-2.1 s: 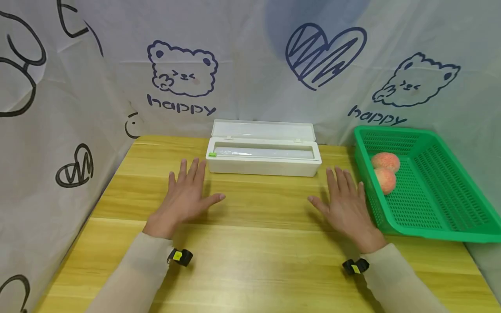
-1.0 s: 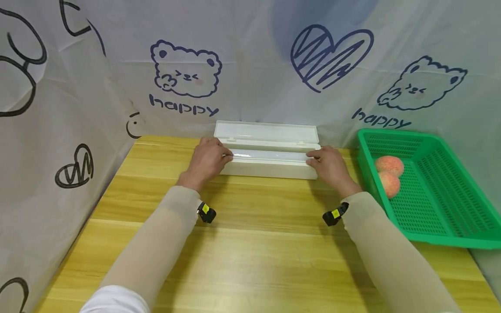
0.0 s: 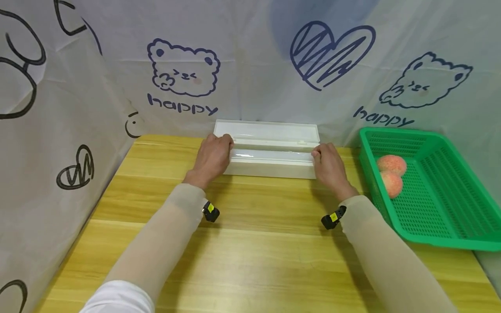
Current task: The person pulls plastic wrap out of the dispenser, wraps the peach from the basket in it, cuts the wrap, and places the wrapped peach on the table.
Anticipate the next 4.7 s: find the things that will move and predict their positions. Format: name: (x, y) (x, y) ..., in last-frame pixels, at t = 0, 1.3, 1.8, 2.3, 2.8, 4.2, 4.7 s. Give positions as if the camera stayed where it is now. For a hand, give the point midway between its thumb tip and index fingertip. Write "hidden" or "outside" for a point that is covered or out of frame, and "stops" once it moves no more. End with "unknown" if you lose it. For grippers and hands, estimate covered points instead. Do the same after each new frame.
clear plastic wrap sheet: (272, 156) (273, 152) (274, 153) (273, 158) (275, 167) (276, 169) (275, 172)
left hand: (231, 146) (230, 137) (229, 136) (226, 147) (231, 171) (227, 173) (225, 181)
right hand: (310, 152) (321, 147) (327, 147) (331, 159) (324, 172) (324, 169) (331, 180)

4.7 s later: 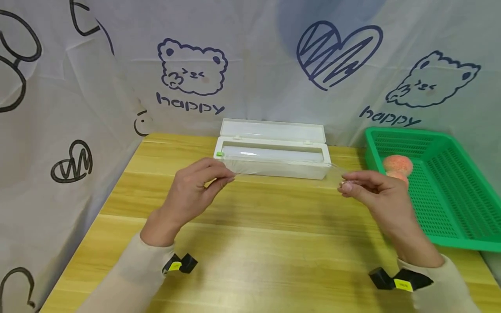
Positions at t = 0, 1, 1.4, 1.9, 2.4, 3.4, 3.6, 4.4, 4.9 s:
clear plastic wrap sheet: (282, 169) (283, 173) (282, 179) (283, 185) (282, 193) (281, 200) (281, 201) (279, 215) (278, 220)
left hand: (232, 178) (226, 185) (223, 197) (221, 207) (220, 223) (213, 233) (212, 235) (213, 257) (213, 268)
right hand: (337, 178) (345, 186) (349, 199) (357, 206) (360, 217) (362, 239) (362, 242) (355, 264) (352, 276)

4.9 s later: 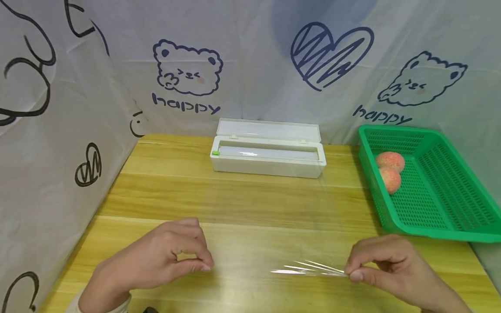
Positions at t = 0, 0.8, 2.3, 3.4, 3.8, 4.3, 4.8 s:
clear plastic wrap sheet: (273, 218) (272, 225) (268, 234) (267, 238) (267, 238) (268, 238) (273, 237)
left hand: (211, 265) (211, 275) (215, 295) (218, 303) (218, 303) (216, 304) (212, 304)
right hand: (344, 270) (339, 284) (325, 307) (316, 311) (318, 312) (327, 307) (351, 299)

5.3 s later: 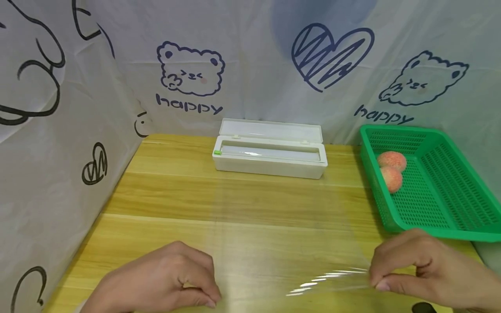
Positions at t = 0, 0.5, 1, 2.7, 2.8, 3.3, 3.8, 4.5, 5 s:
clear plastic wrap sheet: (280, 232) (282, 233) (281, 222) (269, 243) stops
left hand: (216, 298) (216, 296) (212, 278) outside outside outside (206, 297) (197, 298) (204, 297)
right hand: (367, 282) (370, 285) (368, 257) outside outside outside outside outside outside

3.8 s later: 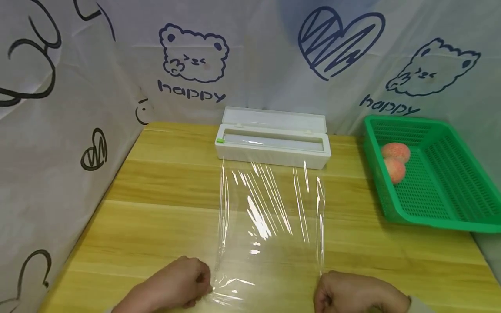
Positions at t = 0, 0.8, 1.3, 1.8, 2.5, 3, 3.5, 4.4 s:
left hand: (210, 283) (200, 284) (207, 283) (208, 287) (206, 296) (218, 261) (218, 248) (215, 256)

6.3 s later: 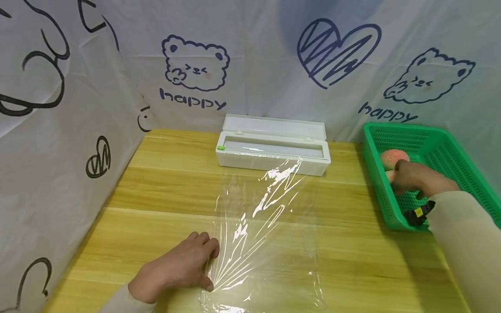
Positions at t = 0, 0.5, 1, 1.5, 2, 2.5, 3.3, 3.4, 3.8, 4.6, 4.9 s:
pink and yellow peach: hidden hidden (369, 151) (300, 213) (269, 269) (267, 282) (270, 284) stops
left hand: (214, 268) (214, 267) (215, 266) (216, 264) (217, 263) (217, 263) (217, 297) (216, 299) (213, 300) (214, 279) (242, 285)

